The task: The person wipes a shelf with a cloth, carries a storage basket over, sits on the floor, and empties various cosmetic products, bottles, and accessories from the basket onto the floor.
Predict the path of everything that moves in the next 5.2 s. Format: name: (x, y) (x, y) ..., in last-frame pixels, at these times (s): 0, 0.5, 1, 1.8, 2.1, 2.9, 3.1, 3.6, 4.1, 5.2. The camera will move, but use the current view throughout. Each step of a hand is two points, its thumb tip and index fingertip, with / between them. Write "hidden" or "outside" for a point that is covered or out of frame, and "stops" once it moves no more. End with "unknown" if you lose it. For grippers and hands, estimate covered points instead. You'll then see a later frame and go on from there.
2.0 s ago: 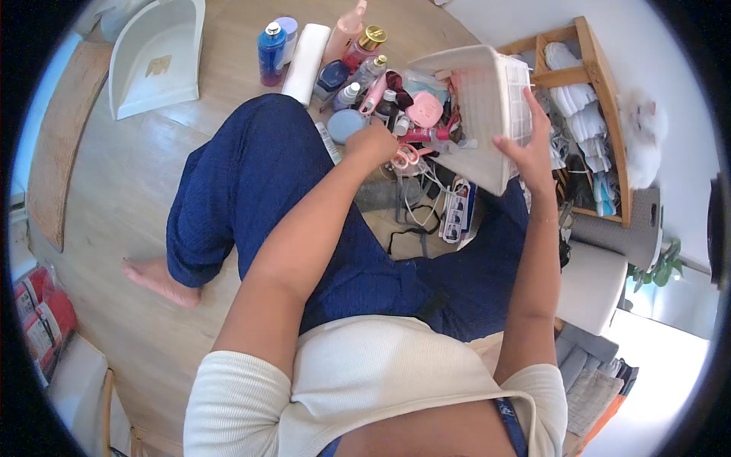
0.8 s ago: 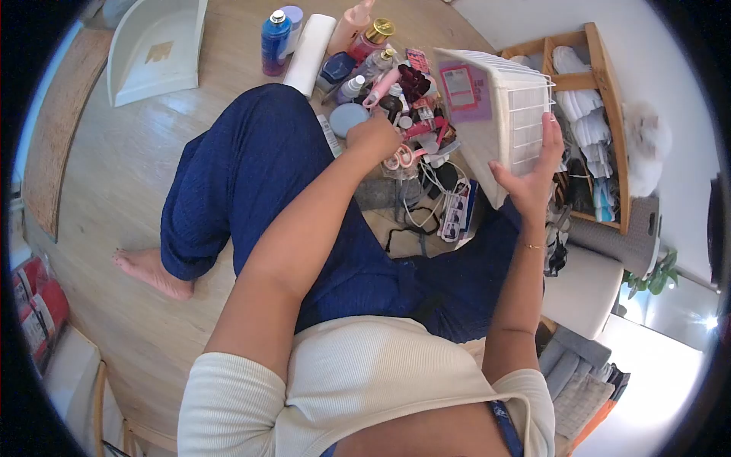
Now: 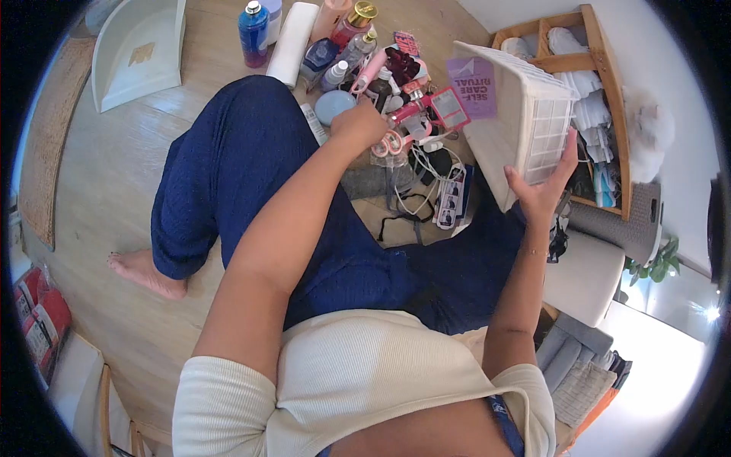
white wire basket with fabric liner: (516, 117) (548, 127) (544, 127) outside outside outside outside outside (512, 107) (502, 134)
pink mini hair straightener: (369, 72) (371, 72) (371, 73) (373, 69) (372, 68) (372, 69) (373, 66) (377, 59) hidden hidden
left hand: (383, 118)/(362, 102) (383, 120)/(360, 104) (381, 123)/(361, 110) (384, 116)/(366, 110) (384, 110)/(366, 109) (385, 113)/(366, 109) (387, 111)/(368, 110) (385, 110)/(369, 105) (417, 25)/(416, 42) (474, 79)/(454, 81)
right hand: (506, 171)/(569, 133) (541, 185)/(610, 164) (547, 181)/(611, 160) (472, 14)/outside (430, 27)/outside (474, 8)/outside (484, 11)/outside (552, 7)/outside (571, 186)/(551, 162) (501, 165)/(496, 148)

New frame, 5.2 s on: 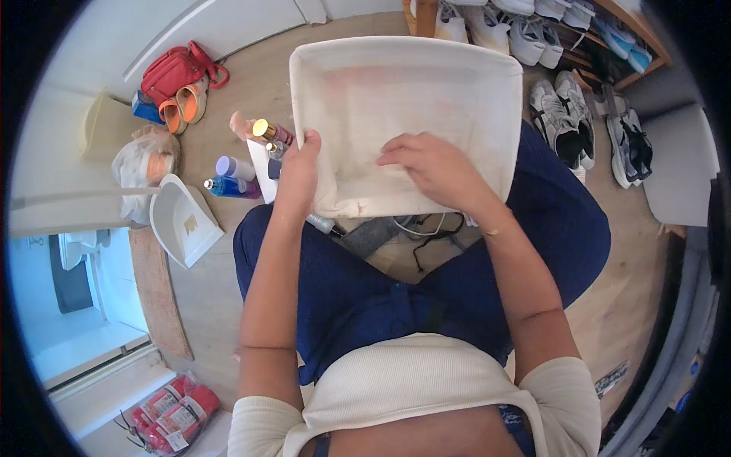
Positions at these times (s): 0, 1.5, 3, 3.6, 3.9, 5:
white wire basket with fabric liner: (405, 123) (285, 71) (313, 73) (370, 134) (376, 134) (379, 154)
left hand: (312, 128)/(323, 131) (274, 126)/(230, 94) (252, 129)/(217, 94) (298, 164)/(307, 158) (301, 167)/(311, 161) (311, 184)/(321, 176)
right hand: (410, 160)/(385, 154) (338, 154)/(330, 135) (405, 154)/(407, 138) (382, 152)/(373, 148) (385, 163)/(369, 150) (381, 124)/(371, 117)

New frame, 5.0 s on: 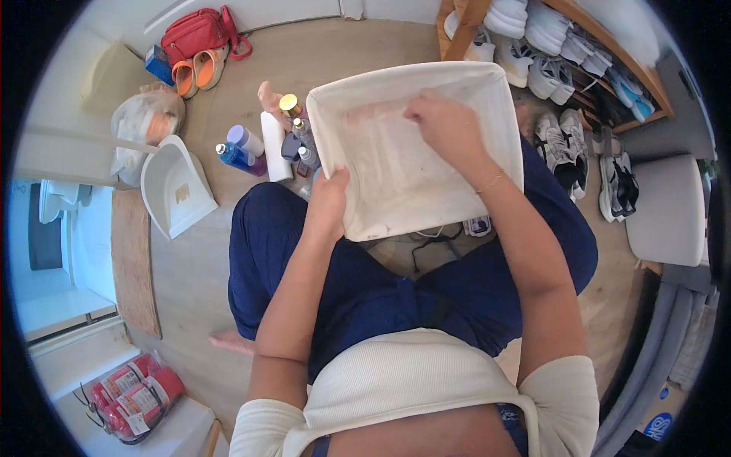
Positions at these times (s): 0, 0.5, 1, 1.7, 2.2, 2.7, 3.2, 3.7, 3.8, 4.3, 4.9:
white wire basket with fabric liner: (413, 149) (420, 149) (425, 151) (390, 104) (339, 74) (375, 70) (460, 68) (510, 105) (519, 109) (529, 114) (526, 103)
purple self-care booklet with beige back: hidden hidden hidden hidden (420, 110) (420, 110) (420, 110) (420, 110) (420, 110) (420, 110) (402, 97)
left hand: (345, 163)/(350, 159) (352, 162)/(360, 156) (362, 163)/(364, 156) (324, 124)/(329, 119) (270, 75)/(279, 72) (282, 54)/(292, 50) (323, 94)/(338, 62) (296, 320)/(467, 353) (360, 307)/(502, 364) (531, 181)/(541, 256) (444, 132)/(448, 121)
right hand: (421, 121)/(412, 113) (416, 125)/(415, 119) (382, 111)/(388, 116) (453, 213)/(454, 215) (463, 188)/(464, 180) (511, 52)/(505, 38) (526, 111)/(518, 117) (566, 135)/(558, 139) (577, 144)/(567, 146) (587, 150)/(577, 152) (589, 145)/(581, 150)

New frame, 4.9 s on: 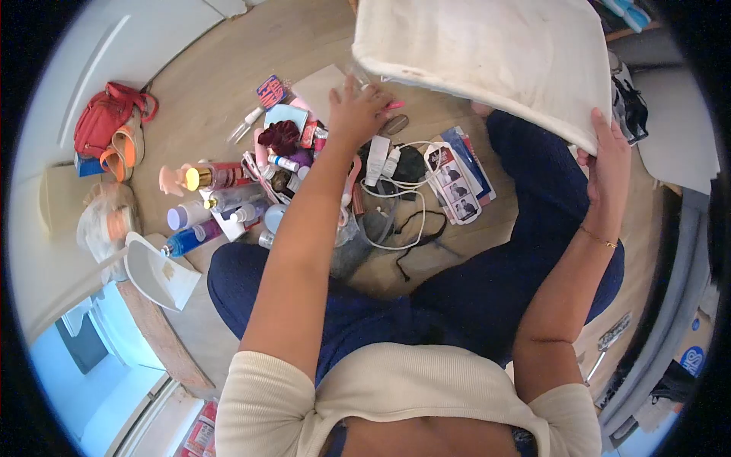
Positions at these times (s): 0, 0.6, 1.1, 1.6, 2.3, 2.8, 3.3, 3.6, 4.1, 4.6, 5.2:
white wire basket with fabric liner: (485, 57) (469, 66) (457, 71) (408, 88) (397, 86) (407, 85) stops
purple self-care booklet with beige back: (320, 91) (278, 136) (292, 123) stops
small pink-framed mirror: (391, 106) (348, 141) hidden hidden hidden hidden hidden hidden hidden hidden hidden
left hand: (388, 114)/(389, 96) (339, 150)/(340, 130) (381, 153)/(392, 134) (345, 167)/(345, 153) (303, 179)/(300, 172) (343, 179)/(340, 157) (298, 217)/(299, 208) (304, 212)/(306, 204) (309, 206)/(311, 200) stops
right hand: (597, 108)/(584, 111) (573, 108)/(561, 112) (563, 108)/(549, 114) (497, 95)/(492, 106) (443, 99)/(443, 98) (440, 71)/(427, 62) (442, 108)/(441, 98) (434, 108)/(435, 101) (435, 110)/(438, 108) (433, 84)/(435, 79) (432, 103)/(431, 99)

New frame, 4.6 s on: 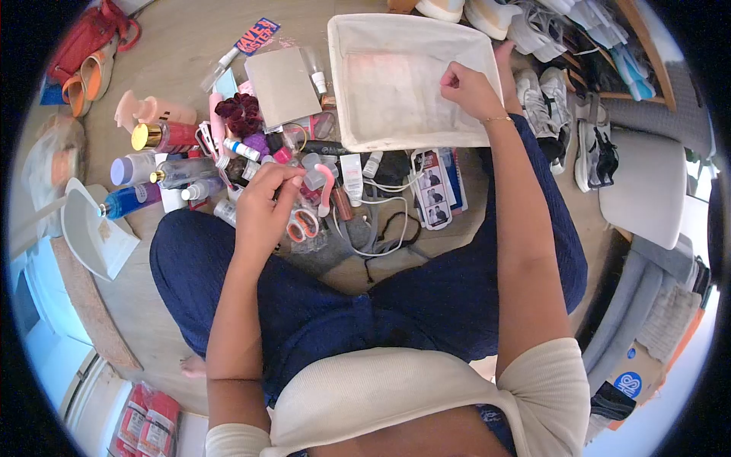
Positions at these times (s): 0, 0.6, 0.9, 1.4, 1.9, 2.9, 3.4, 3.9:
right hand: (445, 88)/(448, 84) (433, 106)/(432, 101) (441, 98)/(443, 96) (447, 121)/(451, 119) (446, 102)/(449, 101) outside outside (242, 53)/(269, 35)

